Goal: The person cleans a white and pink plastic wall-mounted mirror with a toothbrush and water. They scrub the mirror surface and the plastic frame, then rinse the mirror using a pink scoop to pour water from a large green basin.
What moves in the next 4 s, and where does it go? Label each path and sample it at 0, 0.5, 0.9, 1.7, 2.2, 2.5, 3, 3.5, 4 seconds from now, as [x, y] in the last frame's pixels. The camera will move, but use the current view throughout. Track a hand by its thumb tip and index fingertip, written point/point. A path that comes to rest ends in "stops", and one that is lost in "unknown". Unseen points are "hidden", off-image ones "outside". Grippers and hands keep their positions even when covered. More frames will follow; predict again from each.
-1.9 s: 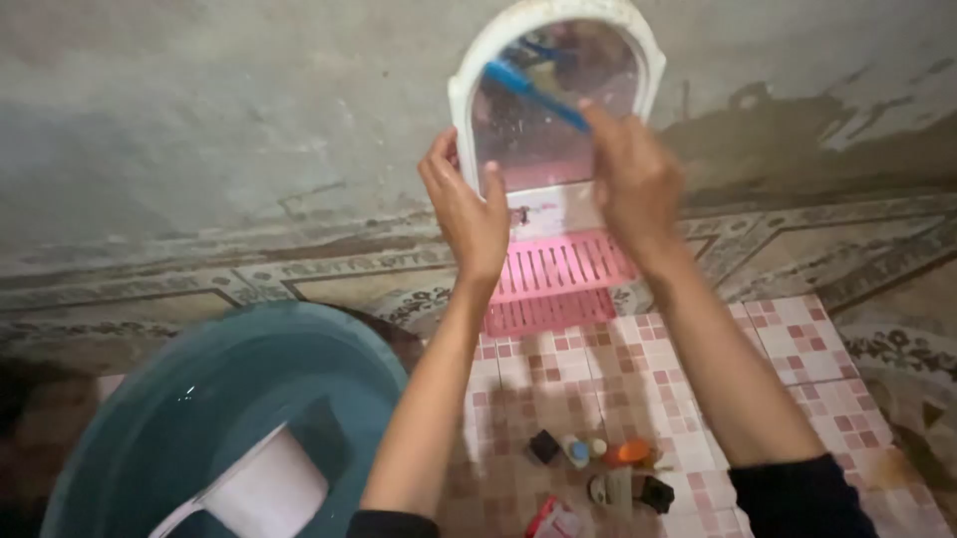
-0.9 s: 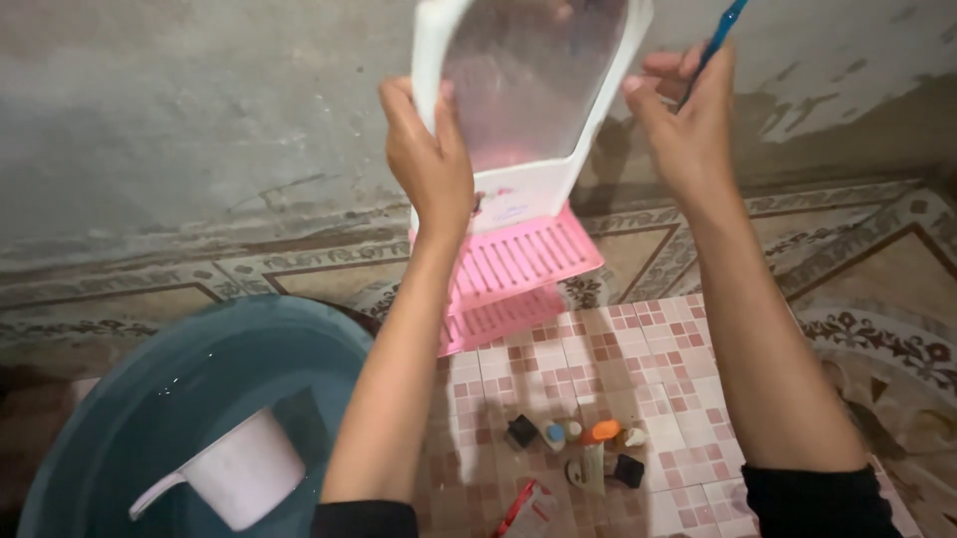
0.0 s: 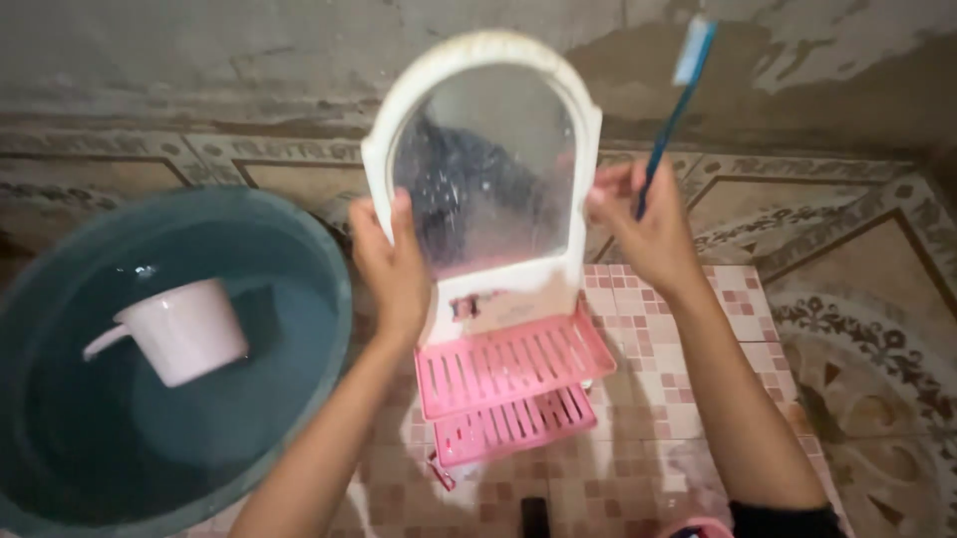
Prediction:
white mirror with pink shelves: [501, 262] [495, 451] [504, 514] [480, 508] [461, 470] stops
blue toothbrush: [670, 123] [539, 302] [479, 423] [457, 481] stops
pink water scoop: [185, 332] [185, 332] [185, 332] [162, 388] [225, 421] [235, 411] [452, 365] [557, 408] outside
left hand: [397, 194]/[393, 205] [379, 458]/[382, 434] outside/[390, 523] [367, 510]/[381, 503] [379, 531]/[390, 525] outside [466, 488]/[472, 484] [520, 436]/[514, 431] outside/[502, 521]
right hand: [597, 195]/[630, 182] [497, 388]/[519, 376] [437, 505]/[447, 494] [64, 434]/[101, 405] [214, 454]/[171, 431] [238, 451]/[251, 400] [428, 462]/[461, 422] [528, 478]/[578, 460] outside

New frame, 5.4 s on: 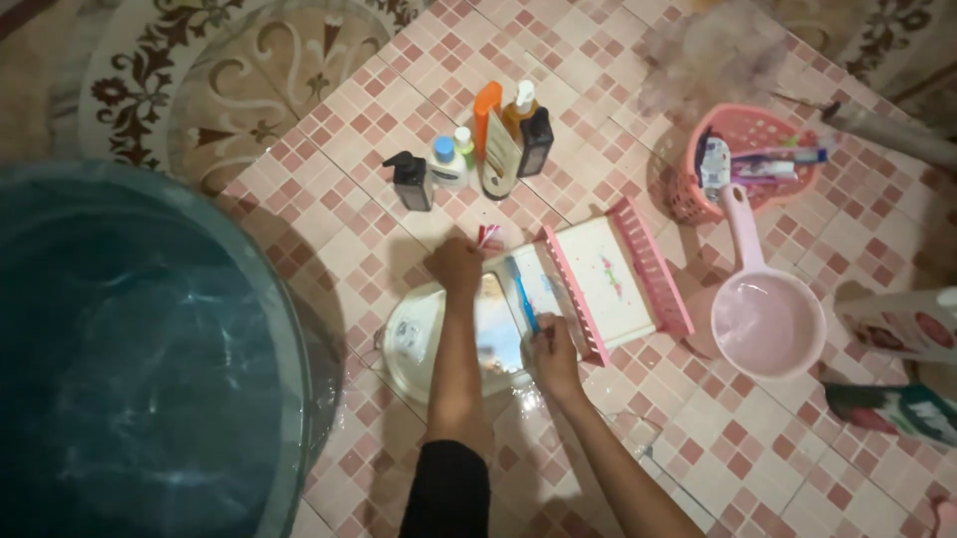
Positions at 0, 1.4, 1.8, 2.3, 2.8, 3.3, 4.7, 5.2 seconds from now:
white mirror with pink shelves: [531, 299] [531, 299] [531, 299] [531, 299] [543, 302] [552, 296] [564, 240] [564, 254]
blue toothbrush: [528, 306] [524, 333] [506, 355] [504, 350] [499, 323] [431, 365] [483, 286] [576, 253]
red and white sachet: [487, 238] [481, 358] [476, 360] [471, 434] [443, 519] stops
left hand: [479, 250]/[473, 250] [467, 355]/[482, 343] [469, 348]/[470, 350] [471, 405]/[453, 392] [413, 399]/[382, 351] [414, 381]/[396, 372] [502, 303]/[468, 241] [496, 314]/[467, 282]
right hand: [541, 336]/[540, 325] [543, 379]/[533, 382] [533, 393]/[523, 385] [529, 388]/[517, 362] [512, 379]/[504, 360] [466, 393]/[435, 373] [573, 354]/[528, 327] [669, 348]/[630, 313]

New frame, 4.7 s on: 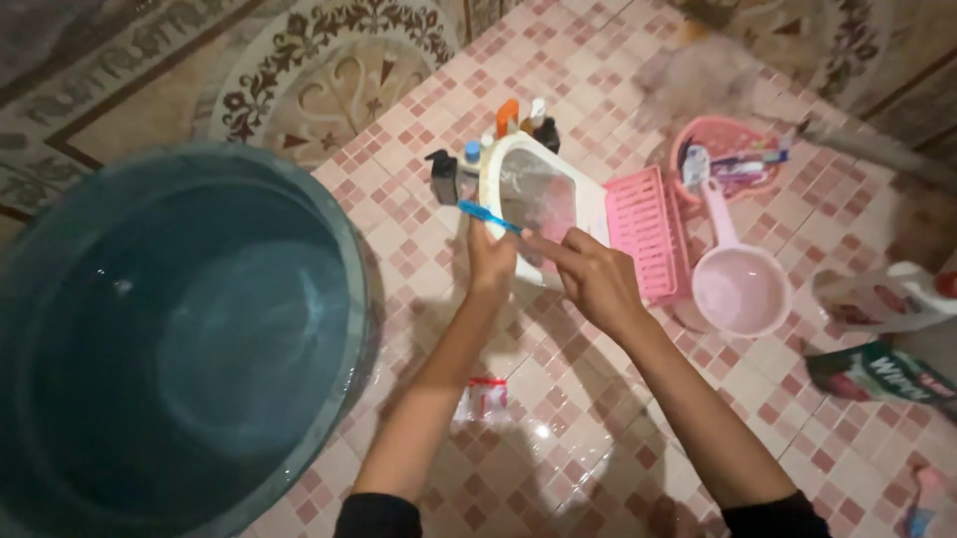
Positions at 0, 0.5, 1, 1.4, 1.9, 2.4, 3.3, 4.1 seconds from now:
white mirror with pink shelves: [580, 217] [578, 225] [593, 233] [591, 228] [594, 230] [593, 224] [581, 235] [556, 242]
blue toothbrush: [502, 223] [575, 193] [577, 173] [552, 205] [573, 194] [566, 174] [539, 248] [533, 273]
left hand: [516, 235]/[491, 186] [510, 236]/[489, 211] [519, 245]/[502, 228] [521, 246]/[505, 224] [519, 245]/[503, 230] [527, 228]/[506, 197] [520, 246]/[486, 212] [447, 255]/[442, 247]
right hand: [565, 252]/[529, 224] [633, 238]/[602, 209] [629, 219]/[596, 202] [631, 221]/[593, 203] [618, 230]/[583, 210] [622, 235]/[591, 209] [576, 305]/[560, 279] [539, 304]/[530, 306]

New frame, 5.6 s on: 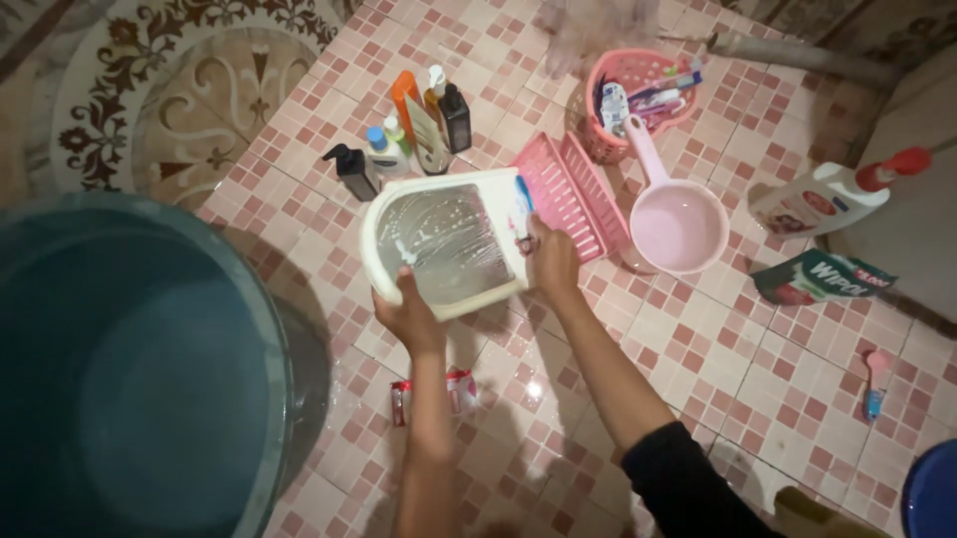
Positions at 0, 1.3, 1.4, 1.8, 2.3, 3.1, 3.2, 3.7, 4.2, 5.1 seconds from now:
blue toothbrush: [528, 206] [450, 285] [499, 244] [481, 230] [454, 219] [432, 182] [432, 210] [438, 208] [436, 227] [483, 307]
left hand: [403, 268]/[392, 261] [365, 272]/[388, 251] [367, 274]/[387, 253] [372, 280]/[388, 263] [410, 272]/[382, 257] [418, 258]/[384, 231] [421, 253]/[393, 228] [429, 251]/[399, 228] [443, 262]/[412, 214] [432, 231]/[427, 216]
right hand: [533, 230]/[524, 236] [495, 312]/[482, 300] [515, 280]/[508, 270] [501, 263]/[491, 243] [491, 258]/[473, 232] [488, 233]/[461, 208] [492, 245]/[465, 224] [514, 232]/[469, 222] [511, 231]/[461, 229] [524, 368]/[509, 334]

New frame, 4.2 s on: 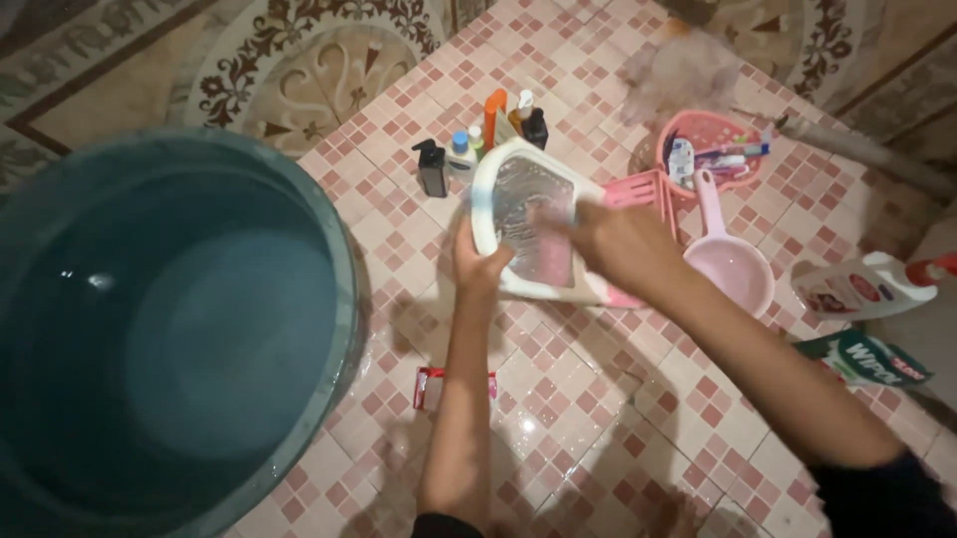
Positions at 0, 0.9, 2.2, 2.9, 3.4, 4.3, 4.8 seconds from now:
white mirror with pink shelves: [568, 232] [570, 224] [560, 232] [559, 239] [550, 231] [544, 213] [574, 204]
blue toothbrush: [516, 212] [531, 300] [527, 321] [535, 261] [550, 215] [568, 258] [579, 283]
left hand: [509, 248]/[491, 197] [499, 220]/[494, 207] [487, 270]/[493, 264] [488, 280]/[484, 268] [474, 290]/[466, 268] [513, 242]/[485, 227] [523, 230]/[509, 211]
right hand: [584, 233]/[538, 219] [555, 368]/[550, 331] [548, 360]/[546, 339] [567, 306]/[562, 286] [571, 253]/[564, 228] [580, 288]/[583, 280] [610, 307]/[591, 287]

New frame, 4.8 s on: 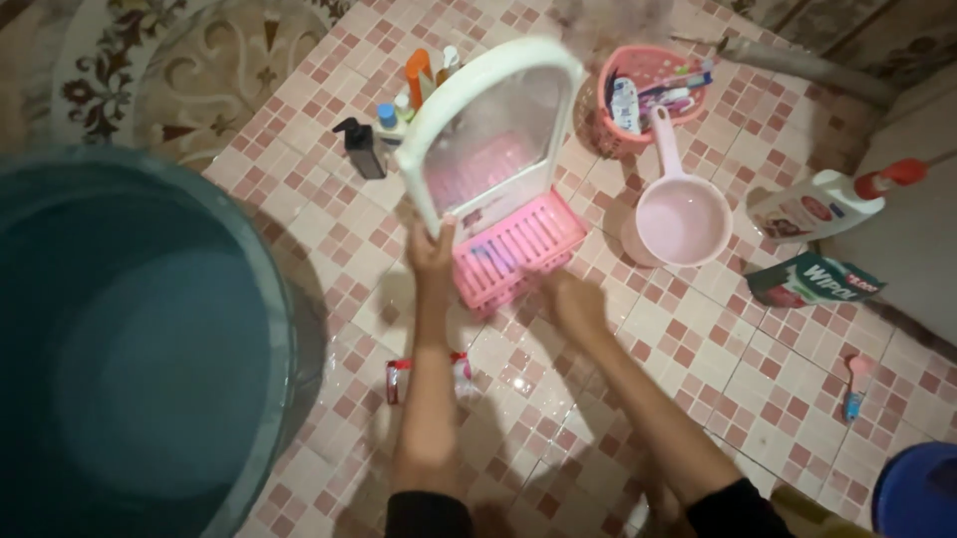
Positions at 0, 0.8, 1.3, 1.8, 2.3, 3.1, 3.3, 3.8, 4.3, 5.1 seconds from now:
white mirror with pink shelves: [496, 187] [507, 183] [516, 173] [531, 189] [519, 191] [515, 180] [507, 173] [532, 181] [507, 170] [522, 175]
blue toothbrush: [516, 266] [479, 283] [497, 298] [549, 268] [575, 260] [569, 252] [582, 218] [581, 265] [607, 235] [530, 294]
left hand: [449, 222]/[432, 205] [461, 224]/[459, 215] [478, 216]/[453, 205] [487, 222]/[470, 210] [484, 215]/[466, 206] [481, 207]/[466, 207] [478, 210]/[465, 208] [489, 207]/[471, 206] [484, 206]/[467, 207] [493, 207]/[472, 210]
right hand: [549, 285]/[529, 268] [504, 319]/[484, 288] [536, 339]/[509, 307] [583, 265]/[564, 269] [629, 264]/[594, 256] [596, 297]/[577, 266] [607, 272]/[590, 240] [599, 319]/[587, 283] [643, 288]/[621, 256] [568, 333]/[576, 308]

